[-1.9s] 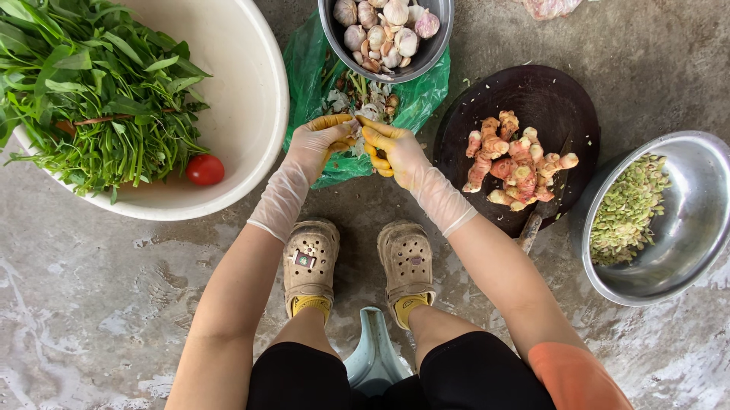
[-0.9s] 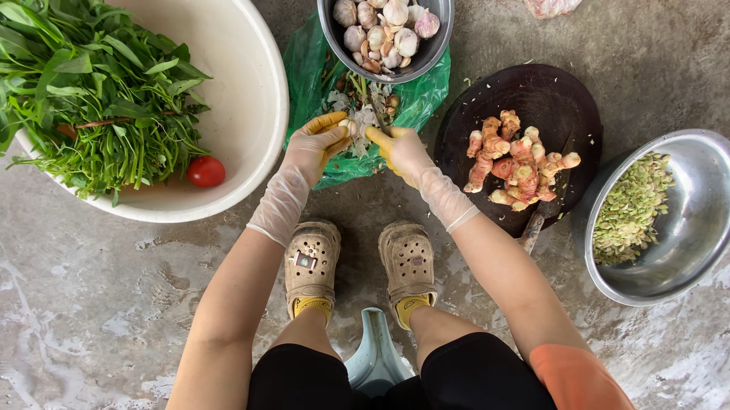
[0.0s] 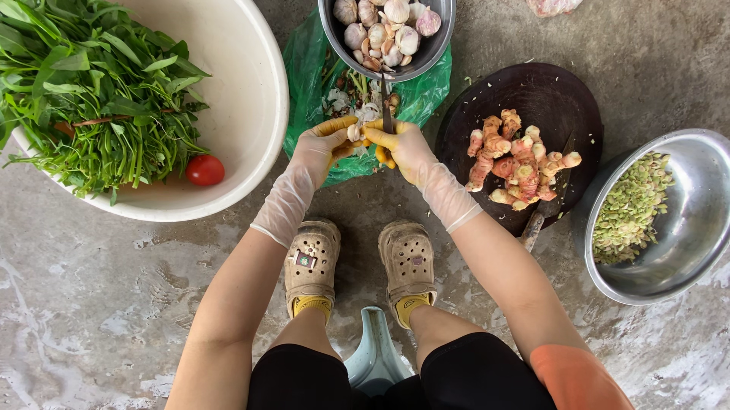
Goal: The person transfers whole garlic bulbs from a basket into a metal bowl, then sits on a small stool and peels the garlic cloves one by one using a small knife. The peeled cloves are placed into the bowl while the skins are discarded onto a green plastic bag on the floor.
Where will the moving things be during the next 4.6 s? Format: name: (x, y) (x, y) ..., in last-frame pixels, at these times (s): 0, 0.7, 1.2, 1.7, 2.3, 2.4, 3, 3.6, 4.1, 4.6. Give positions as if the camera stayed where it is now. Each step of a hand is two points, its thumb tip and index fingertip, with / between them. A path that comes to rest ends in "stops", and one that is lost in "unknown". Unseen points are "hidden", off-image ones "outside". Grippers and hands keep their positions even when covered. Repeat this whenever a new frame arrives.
small knife: (386, 108) (381, 106) (387, 87) (381, 99) (384, 103) (374, 108) (390, 103) (368, 115) (378, 52) (378, 76)
garlic clove: (355, 132) (356, 131) (345, 119) (356, 124) (355, 128) (352, 132) (365, 130) (350, 132) hidden hidden
left hand: (347, 126)/(354, 119) (350, 127)/(352, 123) (338, 111)/(343, 116) (352, 118)/(350, 124) (351, 123)/(350, 129) (349, 126)/(347, 132) (331, 118)/(346, 129) (342, 125)/(353, 125) (329, 130)/(345, 134) (323, 134)/(340, 137)
right hand: (369, 130)/(365, 132) (368, 130)/(363, 134) (369, 112)/(366, 113) (362, 124)/(354, 118) (362, 129)/(356, 123) (358, 132)/(355, 127) (368, 127)/(365, 126) (351, 136)/(352, 135) (365, 70)/(381, 53) (418, 52)/(423, 35)

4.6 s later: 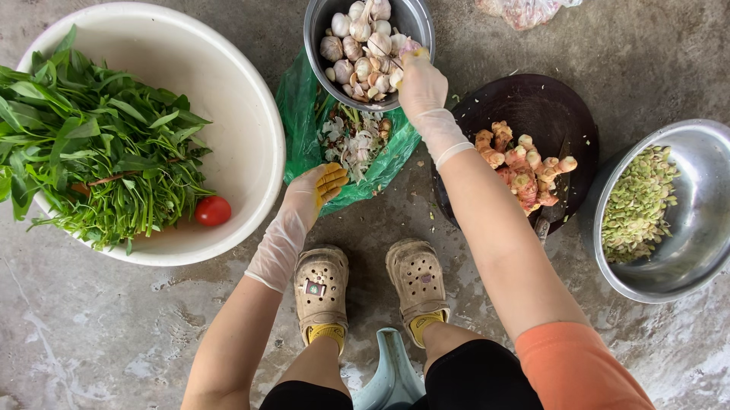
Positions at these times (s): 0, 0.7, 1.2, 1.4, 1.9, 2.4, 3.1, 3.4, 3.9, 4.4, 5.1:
small knife: (367, 106) (371, 140) (349, 163) (354, 163) (355, 159) (351, 154) (345, 156) (335, 148) (369, 149) (354, 155) (354, 154)
whole garlic bulb: (401, 71) (351, 157) (340, 168) (342, 164) (347, 163) (346, 161) (340, 165) (343, 164) (348, 161) (338, 155) (341, 159)
left hand: (320, 165)/(337, 166) (333, 157)/(343, 145) (335, 161)/(340, 159) (343, 167)/(340, 158) (358, 170)/(342, 156) (349, 153)/(352, 158) (337, 154)/(345, 155) (332, 155)/(334, 158) (342, 165)/(338, 142) (329, 152)/(332, 140) (331, 154)/(335, 142)
right hand: (404, 77)/(406, 61) (367, 157)/(361, 148) (360, 179)/(358, 153) (360, 176)/(354, 158) (361, 164)/(356, 153) (354, 161)/(347, 153) (356, 170)/(347, 154) (346, 164)/(343, 152) (376, 148)/(369, 142) (361, 167)/(352, 149) (362, 164)/(352, 150)

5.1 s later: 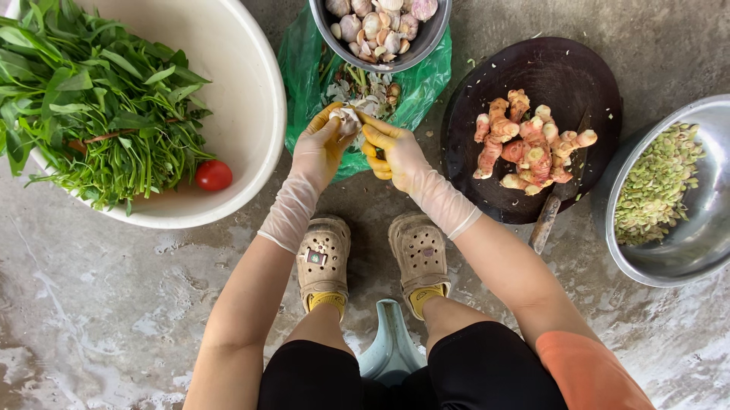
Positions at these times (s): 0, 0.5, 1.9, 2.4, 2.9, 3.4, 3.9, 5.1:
small knife: (359, 117) (369, 111) (365, 113) (358, 118) (349, 124) (349, 131) (350, 124) (397, 96)
right hand: (367, 129)/(357, 114) (377, 125)/(372, 109) (374, 126)/(367, 109) (371, 131)/(359, 108) (364, 138)/(350, 115) (363, 141)/(349, 118) (359, 137)/(353, 110) (382, 117)/(375, 116)

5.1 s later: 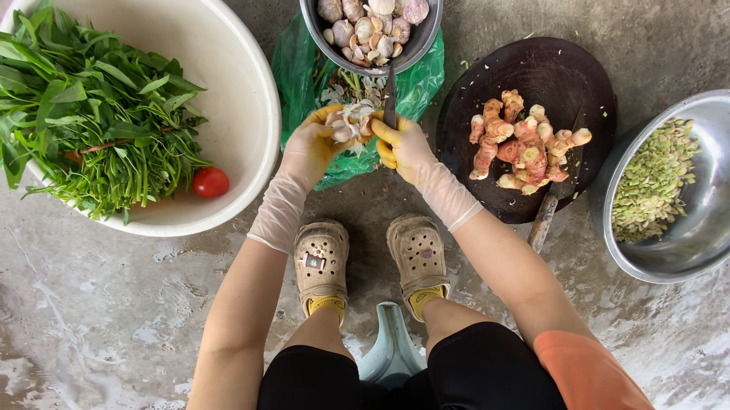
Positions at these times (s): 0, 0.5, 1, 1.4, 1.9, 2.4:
small knife: (390, 100) (381, 107) (382, 101) (389, 103) (404, 69) (395, 60)
whole garlic bulb: (341, 128) (341, 135) (343, 135) (343, 130) (344, 114) (345, 99)
left hand: (328, 127)/(338, 106) (359, 132)/(356, 132) (359, 130)/(354, 130) (365, 123)/(360, 117) (364, 84)/(362, 68) (347, 94)/(349, 81)
right hand: (376, 122)/(368, 121) (366, 127)/(365, 127) (365, 126)/(365, 128) (373, 115)/(366, 121) (392, 68)/(381, 71) (386, 75)/(378, 75)

